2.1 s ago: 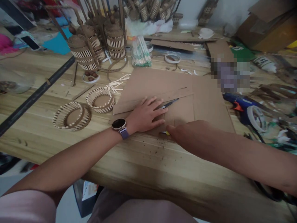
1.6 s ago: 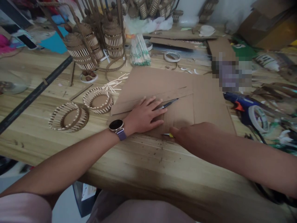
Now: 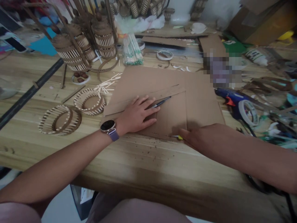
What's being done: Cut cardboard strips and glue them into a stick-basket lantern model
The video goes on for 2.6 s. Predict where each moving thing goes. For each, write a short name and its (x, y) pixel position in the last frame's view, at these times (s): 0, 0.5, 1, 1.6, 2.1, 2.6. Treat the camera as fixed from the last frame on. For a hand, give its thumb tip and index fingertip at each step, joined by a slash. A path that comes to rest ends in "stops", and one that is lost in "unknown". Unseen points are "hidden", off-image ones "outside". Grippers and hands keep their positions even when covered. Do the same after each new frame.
small round stick basket: (90, 102) (90, 102) (90, 102) (92, 76) (144, 74) (144, 74)
small round stick basket: (60, 120) (60, 120) (60, 120) (60, 120) (60, 120) (60, 102)
left hand: (155, 120)/(158, 109) (155, 121)/(158, 109) (153, 121)/(155, 107) (95, 85)/(98, 86) (118, 89)/(114, 82) (74, 109)/(73, 111)
right hand: (193, 139)/(180, 136) (186, 137)/(180, 134) (182, 140)/(176, 136) (184, 140)/(178, 137) (183, 140)/(178, 138) (182, 139)/(177, 136)

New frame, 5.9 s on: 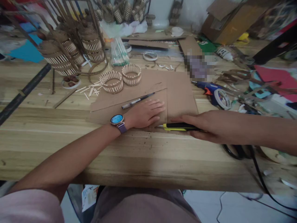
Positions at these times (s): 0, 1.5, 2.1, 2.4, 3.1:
yellow and black utility knife: (175, 126) (167, 129) (172, 131) (174, 130) (178, 132)
right hand: (186, 130)/(173, 123) (176, 128)/(169, 128) (182, 129)/(176, 131) (186, 129)/(176, 131) (189, 130)/(178, 131)

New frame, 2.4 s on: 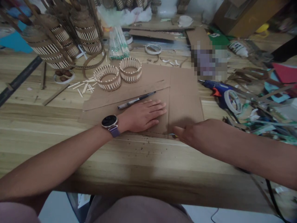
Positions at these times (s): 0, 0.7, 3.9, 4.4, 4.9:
yellow and black utility knife: (174, 135) (179, 137) (228, 144) (159, 129) (151, 129)
left hand: (158, 122)/(166, 111) (158, 122)/(166, 111) (159, 121)/(165, 110) (157, 108)/(162, 109) (156, 105)/(161, 110)
right hand: (189, 135)/(178, 135) (192, 135)/(179, 136) (227, 141)/(231, 144) (160, 132)/(164, 131) (152, 130)/(156, 131)

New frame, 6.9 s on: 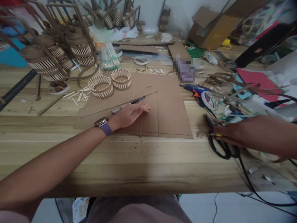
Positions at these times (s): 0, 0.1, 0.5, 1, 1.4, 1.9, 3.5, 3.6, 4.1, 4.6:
yellow and black utility knife: hidden (222, 129) (144, 128) (140, 127) (139, 129) (140, 128) hidden (199, 137) stops
left hand: (146, 107)/(150, 114) (146, 107)/(150, 114) (139, 98)/(147, 110) (138, 97)/(147, 110) (139, 97)/(148, 111) (139, 99)/(147, 113) (141, 101)/(147, 112) stops

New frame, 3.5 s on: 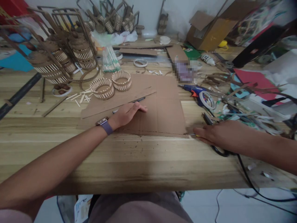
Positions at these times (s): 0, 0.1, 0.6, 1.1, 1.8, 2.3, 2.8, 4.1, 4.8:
yellow and black utility knife: hidden (198, 136) (200, 136) (200, 136) (213, 139) (187, 129) hidden (127, 130) (130, 129)
large brown cardboard sheet: (137, 103) (137, 103) (137, 103) (137, 103) (137, 103) (137, 103) (146, 104) (142, 103) (142, 103)
left hand: (141, 102)/(147, 112) (141, 102)/(147, 112) (141, 102)/(147, 112) (141, 102)/(147, 112) (141, 102)/(147, 113) (139, 151)/(143, 158) (106, 125)/(112, 117) (122, 121)/(127, 112) (122, 122)/(128, 112)

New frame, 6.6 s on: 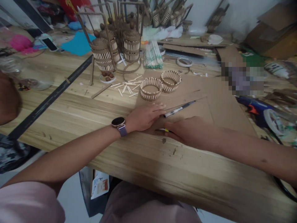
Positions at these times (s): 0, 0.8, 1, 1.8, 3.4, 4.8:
yellow and black utility knife: (166, 131) (187, 137) (202, 139) (191, 138) (150, 128) (172, 123)
left hand: (159, 116)/(167, 113) (159, 117)/(167, 113) (158, 117)/(167, 113) (155, 116)/(157, 116) (154, 118)/(162, 115) (155, 117)/(161, 115)
right hand: (168, 133)/(169, 132) (191, 135)/(183, 133) (208, 140)/(197, 134) (191, 139)/(185, 137) (162, 126)/(156, 129) (170, 126)/(168, 126)

